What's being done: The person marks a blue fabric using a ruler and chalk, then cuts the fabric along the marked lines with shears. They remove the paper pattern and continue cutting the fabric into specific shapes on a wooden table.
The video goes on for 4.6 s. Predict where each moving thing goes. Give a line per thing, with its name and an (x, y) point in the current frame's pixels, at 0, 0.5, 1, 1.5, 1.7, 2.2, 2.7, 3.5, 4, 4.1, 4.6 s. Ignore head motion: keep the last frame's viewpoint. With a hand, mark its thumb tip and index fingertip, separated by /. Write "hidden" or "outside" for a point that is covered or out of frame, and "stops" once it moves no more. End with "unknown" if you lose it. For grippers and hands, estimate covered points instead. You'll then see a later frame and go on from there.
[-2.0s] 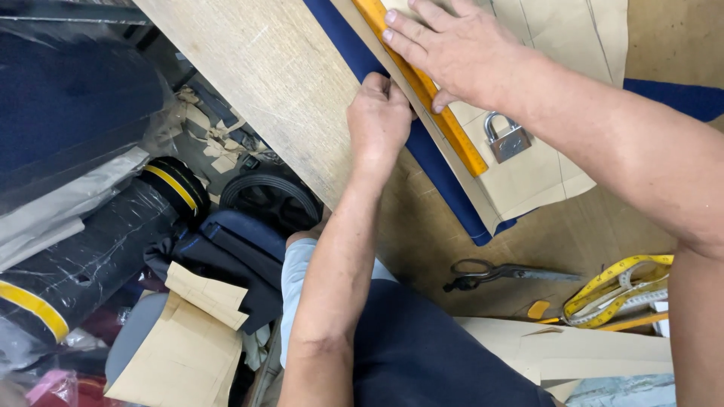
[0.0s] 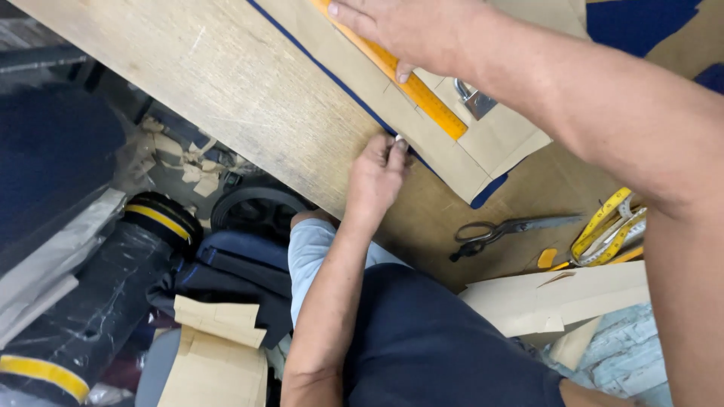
left hand: (402, 143)/(402, 155) (392, 152)/(392, 159) (401, 147)/(404, 158) (414, 138)/(422, 143) (415, 137)/(421, 139) (416, 129)/(422, 131) (418, 118)/(424, 127) (434, 135)/(437, 142) (443, 142)/(446, 147) (446, 145)/(447, 148) (429, 121)/(431, 133)
right hand: (408, 71)/(332, 3) (454, 143)/(395, 85) (466, 143)/(411, 88) stops

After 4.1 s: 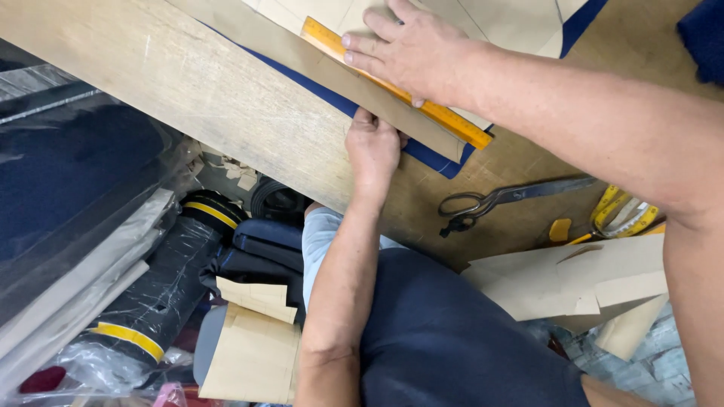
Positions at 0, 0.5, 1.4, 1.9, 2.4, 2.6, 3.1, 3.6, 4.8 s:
left hand: (388, 111)/(394, 114) (361, 88)/(367, 100) (398, 156)/(395, 164) (399, 145)/(405, 148) (397, 142)/(405, 148) (397, 144)/(405, 150) (404, 132)/(410, 131) (406, 127)/(409, 132) (445, 157)/(451, 155)
right hand: (421, 104)/(344, 51) (421, 102)/(344, 52) (434, 108)/(359, 69) (442, 118)/(368, 69) (447, 118)/(368, 69) (448, 118)/(368, 69) (447, 120)/(370, 67) (450, 118)/(369, 66) (443, 115)/(366, 65)

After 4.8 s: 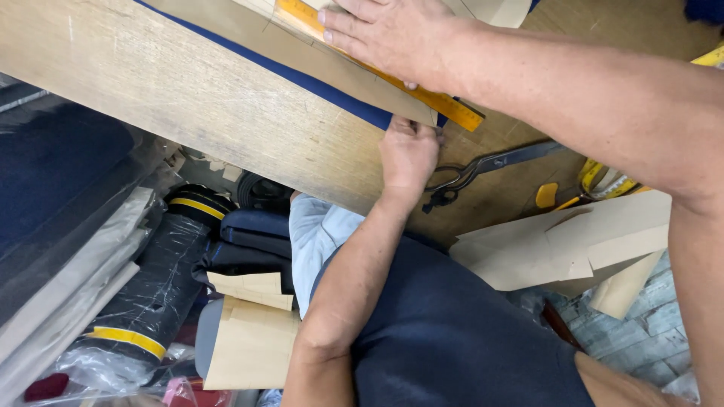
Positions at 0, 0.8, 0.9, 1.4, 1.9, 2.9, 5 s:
orange ruler: (379, 66) (379, 66) (379, 66) (359, 67) (293, 150) (321, 154) (321, 154)
silver padlock: hidden (381, 5) (381, 5) (381, 5) (381, 5) (297, 94) (273, 126)
small square metal weight: hidden outside outside outside outside outside (100, 58)
left hand: (421, 126)/(428, 123) (390, 164)/(385, 161) (336, 161)/(336, 154) (228, 131)/(229, 128) (70, 70)/(90, 67) outside unknown
right hand: (416, 79)/(323, 29) (399, 78)/(349, 52) (411, 93)/(383, 65) (423, 108)/(432, 102) (343, 174)/(352, 170) (277, 106)/(308, 52) unknown

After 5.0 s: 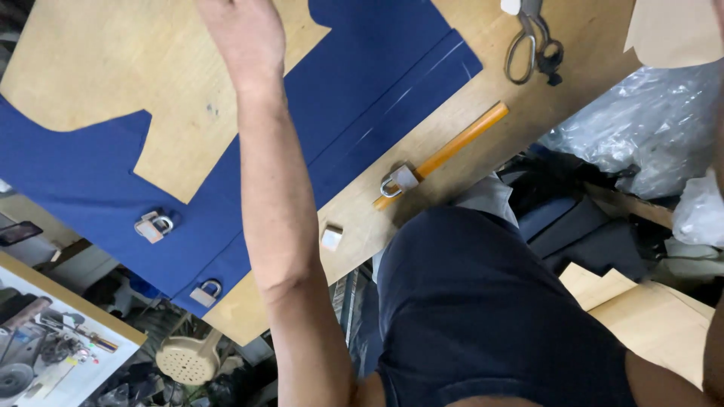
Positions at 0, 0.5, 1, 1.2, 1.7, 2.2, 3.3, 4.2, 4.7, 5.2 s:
silver padlock: (399, 181) (399, 181) hidden hidden hidden (433, 127) (432, 117) (425, 122) stops
small square metal weight: (331, 237) (331, 237) (331, 237) (331, 237) (331, 237) (331, 237) (331, 237) (330, 247) (310, 227) (312, 217)

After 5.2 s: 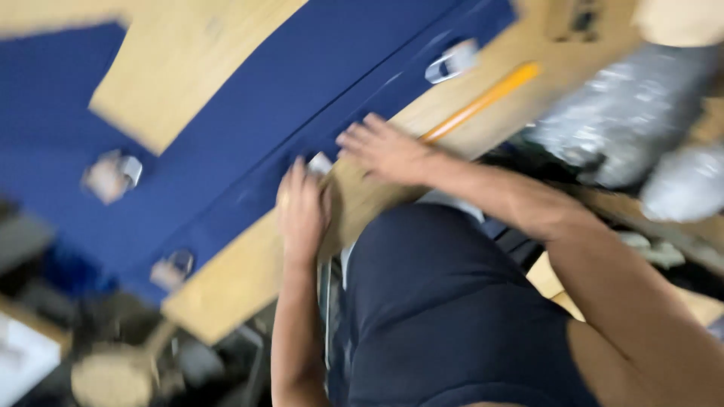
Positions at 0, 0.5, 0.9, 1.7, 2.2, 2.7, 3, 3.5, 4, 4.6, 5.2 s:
large metal shears: outside outside outside (612, 22) (521, 102) (533, 92) (535, 87) (528, 80) (526, 71) stops
left hand: (328, 183)/(314, 176) (361, 208)/(356, 215) (456, 147)/(448, 125) (585, 73)/(571, 71) (581, 129)/(569, 138) (578, 119)/(566, 123) (585, 109)/(571, 108) (575, 103)/(562, 104) (574, 97)/(562, 93) (574, 90)/(560, 93) (576, 89)/(566, 95)
right hand: (364, 177)/(341, 152) (547, 37)/(553, 27) outside (641, 29)/(621, 21) (557, 31)/(538, 36) (535, 7)/(527, 19) (528, 9)/(523, 16) (526, 9)/(525, 16) (527, 15)/(520, 20) (527, 7)/(525, 16) (526, 8)/(524, 19)

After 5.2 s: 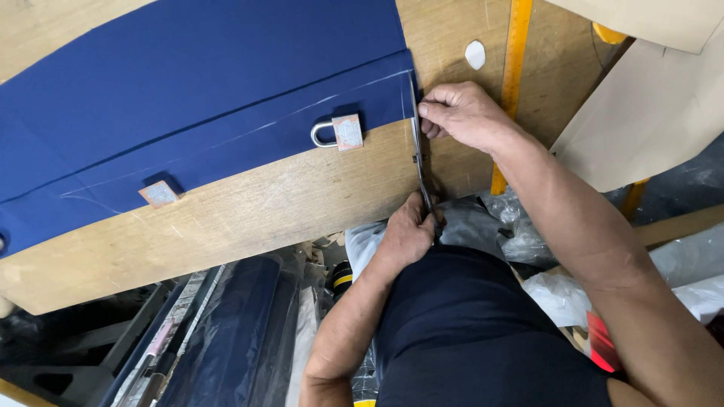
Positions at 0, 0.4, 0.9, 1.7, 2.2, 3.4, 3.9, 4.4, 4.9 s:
large metal shears: (419, 158) (418, 159) (416, 146) (416, 139) (378, 219) (352, 227) (297, 251) (195, 287) (162, 282)
thin blue fabric offcut: hidden hidden hidden (419, 79) (451, 31) stops
left hand: (442, 210)/(438, 207) (440, 211)/(436, 211) (443, 202)/(439, 201) (437, 196)/(431, 201) (377, 271)/(369, 269) (356, 280)/(346, 277) (299, 299)/(291, 296) (220, 326)/(216, 325) (186, 318)/(197, 314)
right hand: (419, 105)/(418, 114) (419, 105)/(419, 116) (418, 105)/(419, 117) (423, 102)/(423, 113) (417, 109)/(417, 85) (408, 116)/(407, 84) (406, 114)/(404, 88) (218, 239)/(205, 228) (105, 208)/(90, 198)

